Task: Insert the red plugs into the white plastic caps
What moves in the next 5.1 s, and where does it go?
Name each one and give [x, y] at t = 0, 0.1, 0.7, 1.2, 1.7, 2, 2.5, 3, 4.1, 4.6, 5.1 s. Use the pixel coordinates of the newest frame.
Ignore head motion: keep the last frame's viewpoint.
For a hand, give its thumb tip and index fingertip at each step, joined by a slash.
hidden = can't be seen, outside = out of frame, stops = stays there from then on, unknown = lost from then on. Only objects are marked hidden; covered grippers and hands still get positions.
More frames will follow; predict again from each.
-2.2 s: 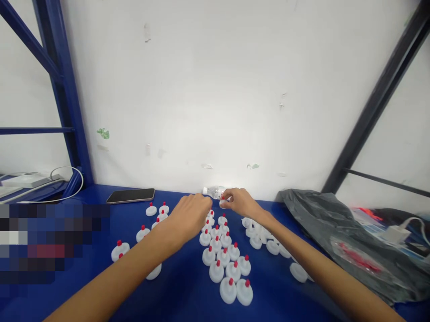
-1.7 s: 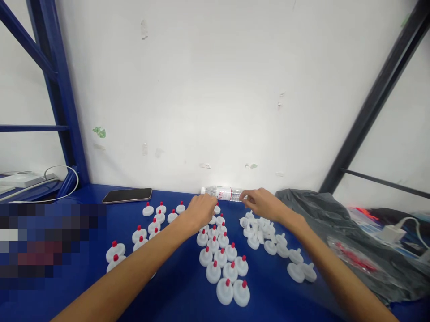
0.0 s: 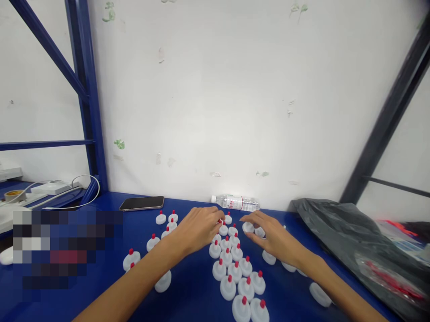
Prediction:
white plastic cap: [249, 227] [246, 229] [242, 231] [244, 229] [245, 220] [248, 230] [244, 236] stops
white plastic cap: hidden hidden hidden hidden hidden hidden [260, 229] [256, 229] [240, 226] [245, 231] [256, 213]
small red plug: [221, 221] [226, 221] [234, 225] [236, 228] [239, 217] [247, 224] [246, 229] stops
small red plug: hidden hidden hidden hidden hidden hidden hidden hidden [232, 226] [238, 229] [249, 209]
left hand: [219, 224]/[223, 223] [226, 224]/[228, 223] [233, 229]/[234, 226] [226, 226]/[232, 232] [219, 212]/[221, 215] [199, 222]/[199, 230] [200, 236]/[200, 241] [202, 232]/[201, 239] [234, 223]/[232, 229] [236, 224]/[231, 242] [207, 226]/[209, 233]
right hand: [248, 232]/[240, 223] [246, 233]/[238, 224] [243, 240]/[238, 223] [248, 237]/[245, 234] [246, 224]/[238, 215] [247, 226]/[248, 226] [253, 221]/[252, 222] [255, 230]/[255, 226] [242, 234]/[238, 220] [246, 238]/[242, 221] [255, 215]/[253, 210]

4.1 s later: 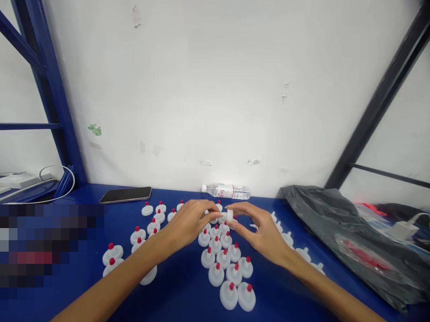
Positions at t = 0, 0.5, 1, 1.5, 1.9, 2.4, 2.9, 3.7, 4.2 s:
white plastic cap: [228, 216] [233, 220] [246, 201] [238, 217] stops
white plastic cap: hidden hidden hidden hidden [260, 221] [236, 217] [233, 220] [231, 217] [250, 211]
small red plug: [220, 216] [227, 218] [239, 198] [239, 212] stops
small red plug: hidden hidden hidden hidden hidden [216, 213] [223, 218] [222, 216] [245, 208]
left hand: [223, 213]/[221, 218] [224, 214]/[219, 231] [195, 216]/[197, 223] [195, 227]/[195, 232] [195, 225]/[194, 231] [211, 215]/[215, 217] [219, 219]/[221, 220] [216, 217]/[215, 222] [195, 204]/[193, 211]
right hand: [231, 223]/[227, 209] [235, 227]/[230, 211] [244, 204]/[243, 199] [241, 214]/[243, 217] [252, 226]/[252, 220] [235, 222]/[231, 209] [230, 229]/[228, 214] [233, 226]/[227, 212] [246, 209]/[246, 208]

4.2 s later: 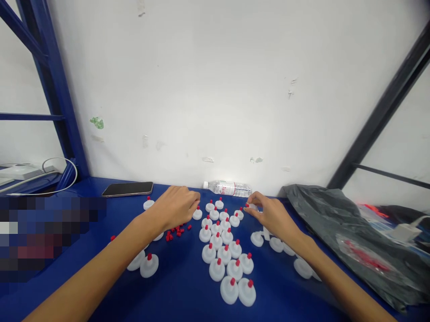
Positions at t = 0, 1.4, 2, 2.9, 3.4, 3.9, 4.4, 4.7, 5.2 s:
white plastic cap: [252, 208] [232, 211] stops
white plastic cap: [257, 239] [252, 238] [241, 216] [237, 226] [236, 217] [235, 217] [237, 219] [236, 221] [252, 202]
small red plug: [247, 205] [234, 205] stops
small red plug: hidden hidden [213, 207] [222, 212] [227, 215] [227, 218] [228, 218] [228, 219] [246, 200]
left hand: [197, 200]/[194, 207] [187, 218]/[190, 223] [207, 207]/[210, 208] [217, 221]/[229, 224] [225, 216]/[229, 211] [222, 219]/[221, 222] [225, 218]/[225, 229] [224, 220]/[222, 232] [204, 196]/[199, 204]
right hand: [248, 207]/[248, 205] [248, 237]/[249, 237] [243, 216]/[243, 218] [230, 230]/[238, 223] [233, 223]/[233, 209] [235, 229]/[232, 213] [235, 230]/[234, 215] [235, 232]/[234, 218] [248, 204]/[249, 202]

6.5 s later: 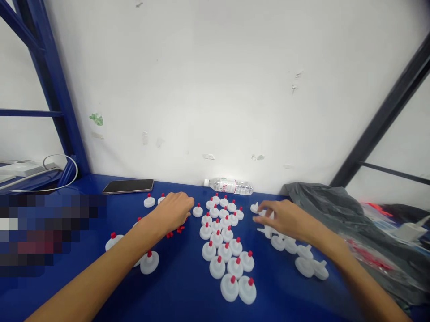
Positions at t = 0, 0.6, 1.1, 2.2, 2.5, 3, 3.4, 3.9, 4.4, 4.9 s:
white plastic cap: [264, 216] [235, 216] [234, 214] [236, 217] [236, 218] [243, 204] [243, 228] [241, 227] [231, 216] [231, 216]
small red plug: hidden [222, 207] [227, 208] [228, 212] [229, 214] [238, 197] [243, 221] [238, 215] [233, 210] [233, 210]
left hand: [187, 212]/[187, 215] [219, 207]/[220, 207] [224, 211]/[226, 212] [221, 212]/[224, 228] [221, 215]/[223, 235] [214, 203]/[216, 206] [203, 197]/[202, 204] [193, 201]/[187, 212] [187, 201]/[184, 209] [185, 211]/[183, 217]
right hand: [257, 219]/[257, 215] [237, 225]/[233, 210] [236, 221]/[231, 207] [239, 224]/[235, 209] [244, 225]/[237, 214] [243, 210]/[237, 198] [243, 232]/[243, 225] [239, 219]/[255, 237] [247, 210]/[242, 213] [256, 207]/[252, 206]

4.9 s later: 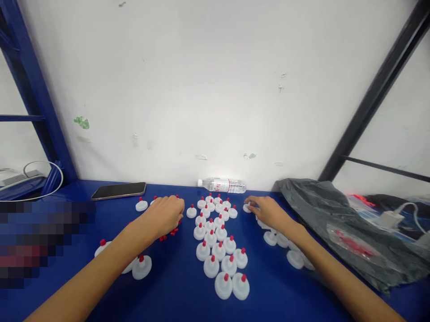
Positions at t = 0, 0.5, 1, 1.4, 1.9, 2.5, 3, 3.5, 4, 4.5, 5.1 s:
white plastic cap: [248, 207] [244, 197] [231, 213] [228, 219] [227, 213] [226, 214] [238, 204] [225, 206] [214, 212] [214, 213] [212, 215]
small red plug: hidden hidden [211, 201] [223, 216] [220, 213] [220, 214] [232, 203] [225, 198] [213, 205] stops
left hand: [178, 213]/[176, 219] [182, 212]/[179, 217] [208, 202]/[212, 203] [223, 215]/[227, 219] [218, 214]/[221, 214] [212, 212]/[222, 219] [196, 197]/[197, 201] [174, 212]/[174, 213] [171, 217]/[174, 216] unknown
right hand: [249, 205]/[245, 205] [246, 195]/[245, 197] [228, 219]/[228, 208] [224, 229]/[224, 216] [226, 223]/[224, 207] [231, 227]/[227, 212] [234, 207]/[230, 203] [223, 202]/[223, 199] [211, 206]/[212, 207] [209, 208]/[211, 210] [220, 198]/[222, 199]

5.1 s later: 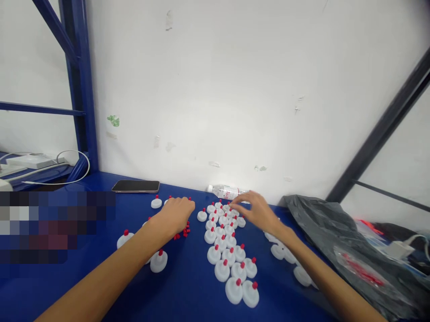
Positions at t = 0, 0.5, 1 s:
white plastic cap: hidden [263, 221] [254, 209]
right hand: [233, 204]/[233, 206] [260, 220]/[262, 219] [254, 208]/[254, 210]

